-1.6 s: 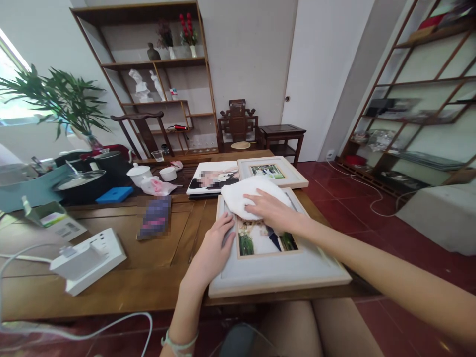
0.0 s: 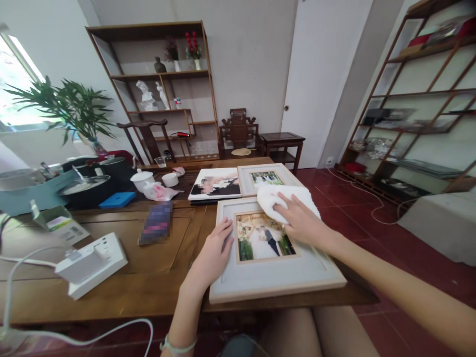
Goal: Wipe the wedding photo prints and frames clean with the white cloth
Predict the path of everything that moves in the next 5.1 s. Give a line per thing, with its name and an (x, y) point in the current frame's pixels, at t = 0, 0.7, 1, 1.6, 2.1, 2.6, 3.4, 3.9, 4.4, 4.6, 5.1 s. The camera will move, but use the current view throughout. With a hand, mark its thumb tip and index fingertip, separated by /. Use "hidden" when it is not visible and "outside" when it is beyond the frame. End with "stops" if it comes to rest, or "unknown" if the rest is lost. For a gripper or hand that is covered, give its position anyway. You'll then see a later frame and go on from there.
white fluffy cloth: (288, 203) (291, 258) (280, 202) (297, 270) (278, 197) (293, 267) (287, 234) (283, 218) (271, 240) (290, 270) (264, 229)
right hand: (290, 225)/(269, 211) (308, 301)/(269, 283) (279, 223)/(261, 212) (320, 319)/(276, 306) (278, 218)/(259, 207) (319, 310)/(270, 300) (293, 265)/(263, 256) (289, 245)/(260, 230) (276, 274)/(248, 264) (300, 315)/(260, 300) (264, 261)/(240, 248)

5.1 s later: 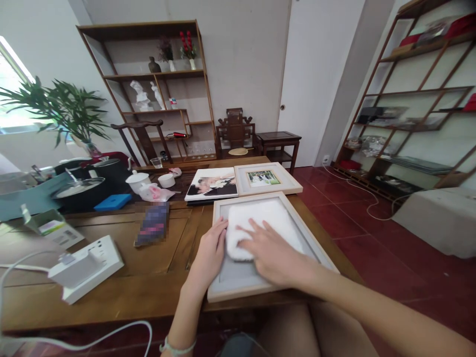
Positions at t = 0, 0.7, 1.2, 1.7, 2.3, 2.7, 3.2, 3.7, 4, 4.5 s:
white fluffy cloth: (260, 228) (315, 212) (241, 204) (287, 196) (280, 208) (291, 259) (277, 197) (287, 271) (280, 211) (283, 241)
left hand: (225, 230)/(233, 223) (231, 235)/(237, 225) (232, 235)/(239, 230) (231, 236)/(236, 225) stops
right hand: (261, 259)/(237, 247) (327, 221)/(320, 222) (248, 218)/(231, 221) (312, 206)/(296, 206) (287, 232)/(269, 226) (300, 304)/(269, 282) (274, 218)/(258, 208) (304, 323)/(266, 302) (277, 237)/(263, 224) (295, 278)/(263, 264)

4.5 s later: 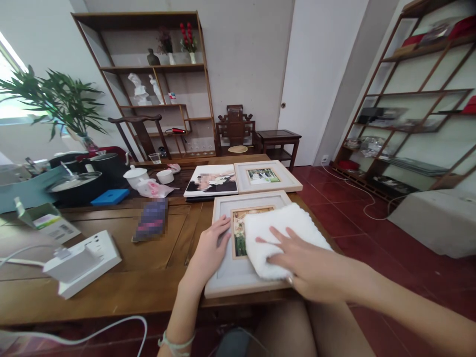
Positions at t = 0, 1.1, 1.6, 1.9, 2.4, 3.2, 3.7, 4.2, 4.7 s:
white fluffy cloth: (283, 239) (278, 278) (271, 196) (261, 216) (279, 228) (270, 247) (310, 190) (238, 200) (283, 195)
right hand: (295, 275)/(262, 261) (287, 326)/(253, 312) (264, 215)/(252, 201) (267, 240)/(243, 236) (311, 251)/(279, 250) (280, 287)/(257, 280) (326, 199)/(313, 198) (234, 212)/(226, 212) (290, 206)/(277, 210)

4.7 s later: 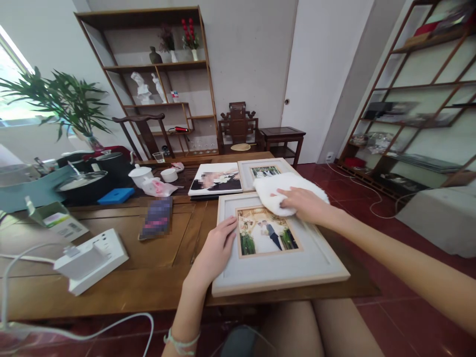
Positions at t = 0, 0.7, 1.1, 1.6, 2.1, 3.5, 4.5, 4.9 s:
white fluffy cloth: (289, 193) (291, 194) (304, 248) (285, 192) (307, 252) (284, 193) (283, 192) (294, 224)
right hand: (296, 204)/(283, 208) (291, 213)/(276, 208) (317, 284)/(286, 275) (289, 213)/(271, 205) (328, 290)/(294, 283) (281, 217)/(265, 206) (279, 215)/(266, 203) (305, 255)/(276, 246)

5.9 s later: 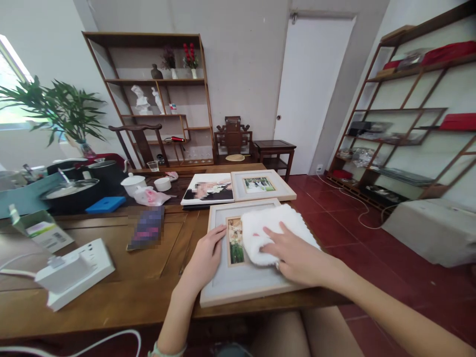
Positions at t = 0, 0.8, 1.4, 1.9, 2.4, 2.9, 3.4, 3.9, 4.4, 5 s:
white fluffy cloth: (277, 234) (269, 206) (268, 262) (256, 222) (258, 266) (308, 256) (276, 183) (249, 213) (245, 210) (240, 207)
right hand: (284, 263)/(258, 255) (266, 227)/(248, 216) (287, 301)/(251, 289) (259, 250)/(237, 241) (250, 314)/(233, 301) (308, 294)/(281, 287) (286, 209)/(271, 201) (244, 232)/(233, 231) unknown

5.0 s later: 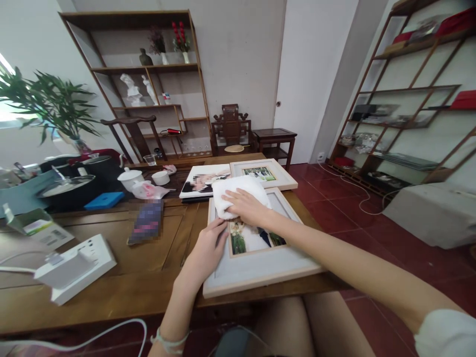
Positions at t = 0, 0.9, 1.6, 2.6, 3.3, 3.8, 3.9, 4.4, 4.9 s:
white fluffy cloth: (240, 197) (290, 252) (276, 213) (279, 226) (270, 199) (281, 252) (280, 265) (264, 199) (271, 262)
right hand: (240, 210)/(227, 211) (313, 284)/(274, 282) (290, 237)/(264, 235) (292, 255)/(265, 250) (276, 220)/(254, 217) (304, 283)/(267, 283) (308, 298)/(266, 300) (266, 221)/(245, 215) (295, 294)/(258, 298)

